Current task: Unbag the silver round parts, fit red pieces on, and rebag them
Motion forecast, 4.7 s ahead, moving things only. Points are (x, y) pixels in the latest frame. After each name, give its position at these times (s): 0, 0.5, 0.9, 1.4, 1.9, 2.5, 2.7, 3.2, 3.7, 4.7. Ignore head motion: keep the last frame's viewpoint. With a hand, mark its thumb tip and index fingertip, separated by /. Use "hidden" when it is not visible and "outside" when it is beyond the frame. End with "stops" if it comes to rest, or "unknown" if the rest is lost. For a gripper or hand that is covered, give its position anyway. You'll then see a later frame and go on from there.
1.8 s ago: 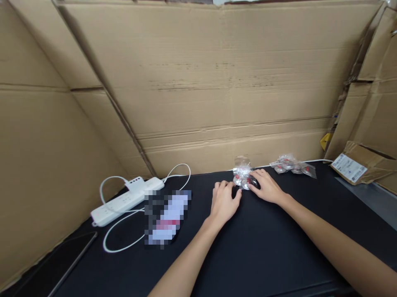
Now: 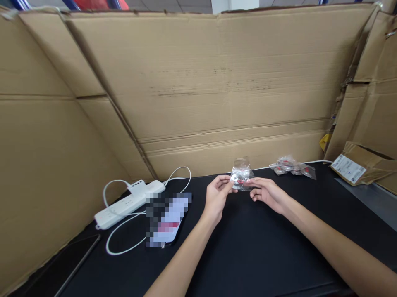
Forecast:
clear plastic zip bag: (241, 180) (242, 182) (243, 184) (228, 177) (228, 189) (227, 205) (224, 208) (217, 206) stops
silver round disc: (244, 181) (244, 185) (246, 188) (253, 184) (255, 182) (257, 185) (255, 186) (266, 178) (262, 179) (264, 186)
silver round disc: hidden hidden hidden hidden (238, 181) (238, 181) (238, 181) (241, 176) (244, 172) (240, 182)
clear bag with silver and red parts: hidden hidden hidden hidden (240, 178) (240, 178) (240, 178) (240, 174) (230, 168) (229, 172)
left hand: (236, 180)/(233, 178) (238, 181)/(235, 178) (243, 185)/(241, 186) (227, 178)/(225, 180) unknown
right hand: (251, 181)/(248, 182) (249, 186)/(248, 185) (249, 186)/(250, 186) (251, 181)/(256, 184) (254, 180)/(257, 183) (253, 181)/(257, 185) (251, 183)/(254, 185) (263, 173)/(267, 177) (259, 174)/(262, 177) (259, 187)/(258, 187)

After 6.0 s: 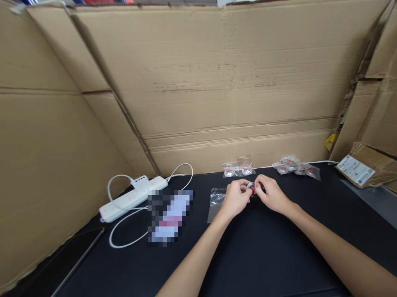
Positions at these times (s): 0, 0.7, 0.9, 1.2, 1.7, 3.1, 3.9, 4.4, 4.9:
silver round disc: (256, 188) (265, 186) (265, 186) (264, 185) (258, 189) stops
small red plastic piece: hidden hidden hidden hidden hidden (264, 181) (254, 179) (254, 183) (255, 183)
left hand: (250, 191)/(256, 187) (242, 191)/(245, 188) (242, 191)/(245, 189) (246, 190)/(247, 188) (259, 195)/(261, 188) (246, 193)/(245, 194) (246, 178)/(249, 180) (250, 180)/(251, 180) (251, 181)/(252, 180)
right hand: (257, 185)/(258, 190) (267, 182)/(264, 184) (268, 186)/(266, 189) (265, 182)/(266, 188) (259, 186)/(265, 194) (266, 180)/(265, 184) (256, 180)/(252, 178) (257, 183)/(251, 182) (257, 182)/(254, 183)

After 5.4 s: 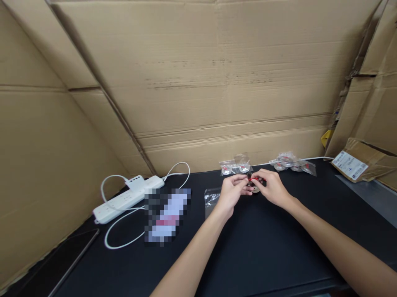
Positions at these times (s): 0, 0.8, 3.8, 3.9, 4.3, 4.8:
silver round disc: (254, 189) (254, 189) (254, 189) (254, 189) (255, 186) (244, 173)
silver round disc: (249, 179) (249, 182) (243, 193) stops
small red plastic piece: (252, 180) (252, 183) (242, 193) stops
small red plastic piece: hidden hidden (261, 178) (262, 178) (262, 174) (255, 171)
right hand: (254, 180)/(251, 181) (253, 182)/(250, 184) (264, 177)/(264, 177) (265, 178)/(264, 179) (264, 174)/(261, 175) (255, 173)/(252, 170)

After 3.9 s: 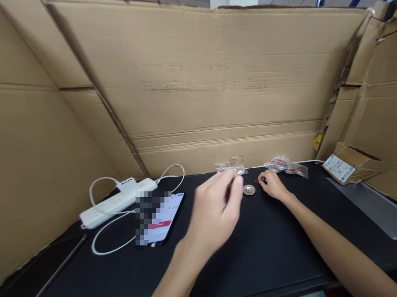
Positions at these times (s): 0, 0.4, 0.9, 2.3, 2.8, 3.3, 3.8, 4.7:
silver round disc: (249, 191) (250, 188) (239, 176) (249, 178) (247, 178) (248, 179) (246, 177) (251, 181)
small red plastic piece: (257, 181) (257, 177) (249, 175) (256, 178) (254, 179) (253, 180) (250, 177) (246, 181)
right hand: (260, 181)/(259, 182) (259, 177)/(256, 178) (250, 176)/(247, 173) (253, 178)/(252, 180) (250, 179)/(248, 180) (248, 180)/(247, 180) (246, 185)/(244, 170) (251, 179)/(248, 178)

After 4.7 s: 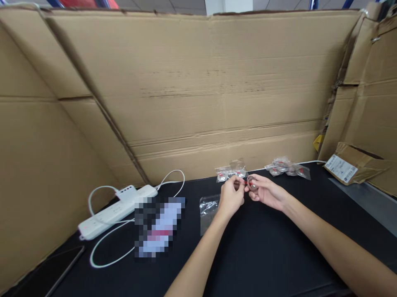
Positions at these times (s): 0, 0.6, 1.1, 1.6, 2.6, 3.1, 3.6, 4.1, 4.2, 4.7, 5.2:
silver round disc: (252, 185) (262, 180) (260, 180) (255, 181) (247, 184) (244, 178) (250, 183) (245, 183) (245, 183) (247, 184) (249, 182)
silver round disc: (241, 200) (241, 200) (245, 198) (246, 189) (244, 184) (241, 180) (248, 184) (243, 184) (243, 184) (244, 186) (246, 183)
small red plastic piece: hidden hidden hidden hidden hidden (239, 182) (241, 185) (243, 187) (243, 188) (244, 189) hidden
small red plastic piece: (247, 185) (264, 181) (261, 181) (258, 167) (251, 175) (252, 180) (253, 186) (245, 177) (245, 178) hidden hidden
left hand: (245, 182)/(246, 184) (242, 198)/(240, 197) (244, 198)/(247, 197) (247, 187)/(245, 186) (244, 179)/(247, 178) (238, 177)/(240, 175) (246, 179)/(247, 180) (242, 178)/(241, 179) (243, 179)/(241, 180) (247, 179)/(243, 181) (243, 179)/(245, 180)
right hand: (253, 182)/(249, 182) (260, 177)/(259, 177) (256, 179)/(255, 177) (259, 178)/(248, 168) (243, 189)/(239, 173) (246, 187)/(243, 170) (248, 186)/(243, 181) (250, 183)/(241, 177) (251, 184)/(241, 177) (251, 182)/(243, 180) (246, 187)/(242, 175)

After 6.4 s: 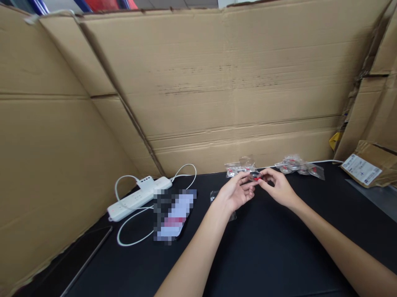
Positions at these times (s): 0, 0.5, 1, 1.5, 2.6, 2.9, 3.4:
silver round disc: (254, 175) (256, 175) (259, 175) (262, 179) (258, 179) stops
small red plastic piece: (256, 179) (259, 178) (263, 180) (265, 180) (261, 181) stops
left hand: (250, 173)/(251, 177) (251, 175)/(253, 177) (252, 172)/(253, 177) (257, 179)/(254, 171) (257, 183)/(260, 175) (255, 182)/(261, 176) (253, 181)/(261, 177)
right hand: (259, 181)/(258, 179) (259, 179)/(258, 177) (263, 178)/(260, 178) (263, 177)/(263, 179) (260, 182)/(263, 185) stops

